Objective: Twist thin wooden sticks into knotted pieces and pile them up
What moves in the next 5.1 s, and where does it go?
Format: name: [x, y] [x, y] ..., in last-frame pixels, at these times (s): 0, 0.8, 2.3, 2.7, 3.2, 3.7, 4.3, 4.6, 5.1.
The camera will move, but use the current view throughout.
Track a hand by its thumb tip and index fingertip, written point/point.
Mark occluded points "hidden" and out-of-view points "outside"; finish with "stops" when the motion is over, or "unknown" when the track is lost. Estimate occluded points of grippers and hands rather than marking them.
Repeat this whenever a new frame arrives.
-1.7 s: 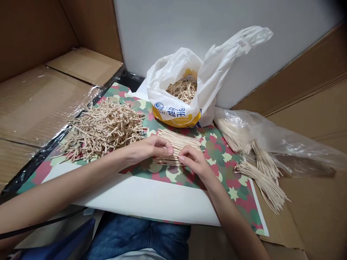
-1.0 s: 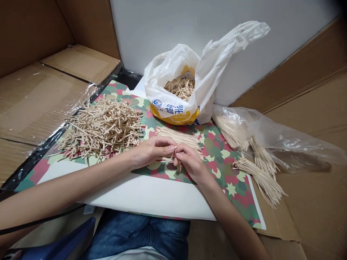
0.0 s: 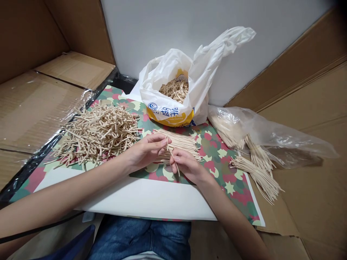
left hand: [169, 143]/[170, 143] [171, 151]/[170, 153] [176, 157]/[173, 159] [172, 161]/[171, 162] [172, 161]/[170, 164] [176, 157]/[172, 154] [172, 159]/[170, 162] [170, 155]/[168, 157] [172, 157]/[170, 161]
right hand: [173, 157]/[172, 162] [181, 151]/[183, 154] [177, 160]/[179, 164] [172, 161]/[175, 164] [171, 161]/[174, 161] [175, 160]/[178, 162] [172, 158]/[176, 157] [178, 157]/[179, 160] [176, 157]/[175, 158]

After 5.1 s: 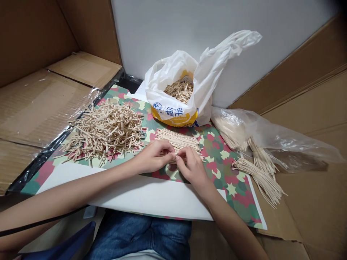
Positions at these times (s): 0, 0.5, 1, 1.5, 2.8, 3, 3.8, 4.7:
left hand: [175, 156]/[174, 159] [177, 155]/[175, 152] [173, 154]/[172, 156] [174, 146]/[171, 150] [176, 149]/[173, 153] [175, 151]/[175, 153] [179, 166]/[175, 163] [172, 162]/[178, 157]
right hand: [179, 156]/[178, 157] [179, 158]/[178, 162] [175, 159]/[177, 162] [178, 159]/[181, 163] [187, 151]/[184, 153] [188, 149]/[182, 157] [179, 161]/[181, 166] [182, 156]/[180, 160]

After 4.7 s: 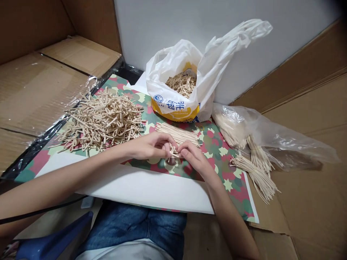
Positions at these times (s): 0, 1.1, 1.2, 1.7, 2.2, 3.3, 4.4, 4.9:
left hand: [172, 156]/[177, 151] [176, 156]/[175, 156] [178, 152]/[177, 151] [178, 146]/[172, 150] [178, 144]/[171, 148] [171, 157]/[168, 159] [158, 141]/[160, 140] [81, 85]/[84, 65]
right hand: [181, 150]/[178, 155] [177, 155]/[179, 163] [176, 156]/[177, 163] [176, 156]/[178, 167] [178, 157]/[180, 167] [181, 152]/[183, 161] [196, 139]/[192, 147] [191, 141]/[191, 148]

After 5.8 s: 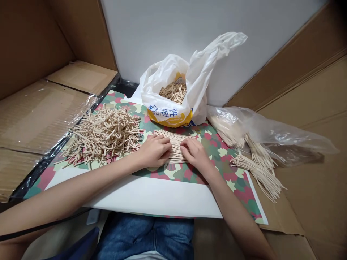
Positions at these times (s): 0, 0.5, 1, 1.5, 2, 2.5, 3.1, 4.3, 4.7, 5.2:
thin wooden stick: hidden hidden hidden [175, 158] [178, 155] [175, 157] [179, 154] [177, 155] [175, 147] [177, 151]
left hand: [169, 152]/[167, 152] [168, 152]/[165, 151] [170, 151]/[167, 151] [173, 156]/[172, 159] [176, 157]/[180, 156] [175, 149]/[174, 161] [177, 155]/[183, 151] [180, 150]/[182, 151] [170, 138]/[171, 140] [178, 151]/[178, 155]
right hand: [183, 147]/[181, 149] [179, 153]/[178, 155] [178, 152]/[179, 154] [180, 156]/[182, 158] [182, 156]/[182, 160] [179, 160]/[181, 164] [180, 157]/[179, 163] [177, 153]/[176, 155] [183, 156]/[184, 160] [181, 150]/[181, 155]

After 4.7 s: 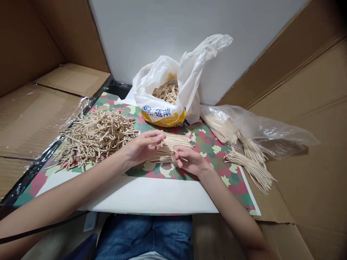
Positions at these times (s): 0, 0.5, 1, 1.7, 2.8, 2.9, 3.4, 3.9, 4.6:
thin wooden stick: [169, 146] [171, 149] [173, 151] [171, 156] [174, 155] [173, 156] [174, 158] [170, 155] [170, 155]
left hand: [163, 137]/[164, 139] [171, 150]/[172, 153] [172, 152]/[173, 155] [171, 158]/[171, 159] [174, 155]/[172, 155] [174, 157]/[174, 156] [166, 154]/[166, 157] [168, 155]/[168, 157] [173, 156]/[170, 158]
right hand: [177, 155]/[178, 158] [175, 149]/[175, 153] [175, 150]/[177, 154] [173, 157]/[175, 161] [175, 154]/[178, 158] [176, 155]/[178, 158] [182, 146]/[178, 154] [172, 158]/[173, 161] [172, 157]/[171, 155]

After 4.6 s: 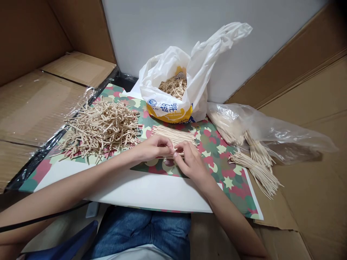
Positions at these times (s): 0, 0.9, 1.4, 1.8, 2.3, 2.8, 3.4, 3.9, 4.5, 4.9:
thin wooden stick: [174, 152] [176, 152] [175, 150] [173, 152] [175, 150] [175, 150] [173, 142] hidden hidden hidden
left hand: [177, 153]/[173, 155] [176, 148]/[174, 151] [175, 143]/[171, 145] [177, 147]/[173, 152] [177, 145]/[171, 148] [175, 143]/[170, 148] [171, 141]/[169, 145] [73, 95]/[74, 87] [164, 146]/[163, 147] [168, 143]/[165, 147]
right hand: [176, 153]/[174, 152] [177, 153]/[179, 159] [179, 152]/[181, 160] [176, 152]/[177, 159] [180, 153]/[184, 163] [181, 154]/[184, 164] [189, 143]/[186, 143] [193, 140]/[191, 150] [185, 137]/[184, 143] [177, 147]/[178, 151]

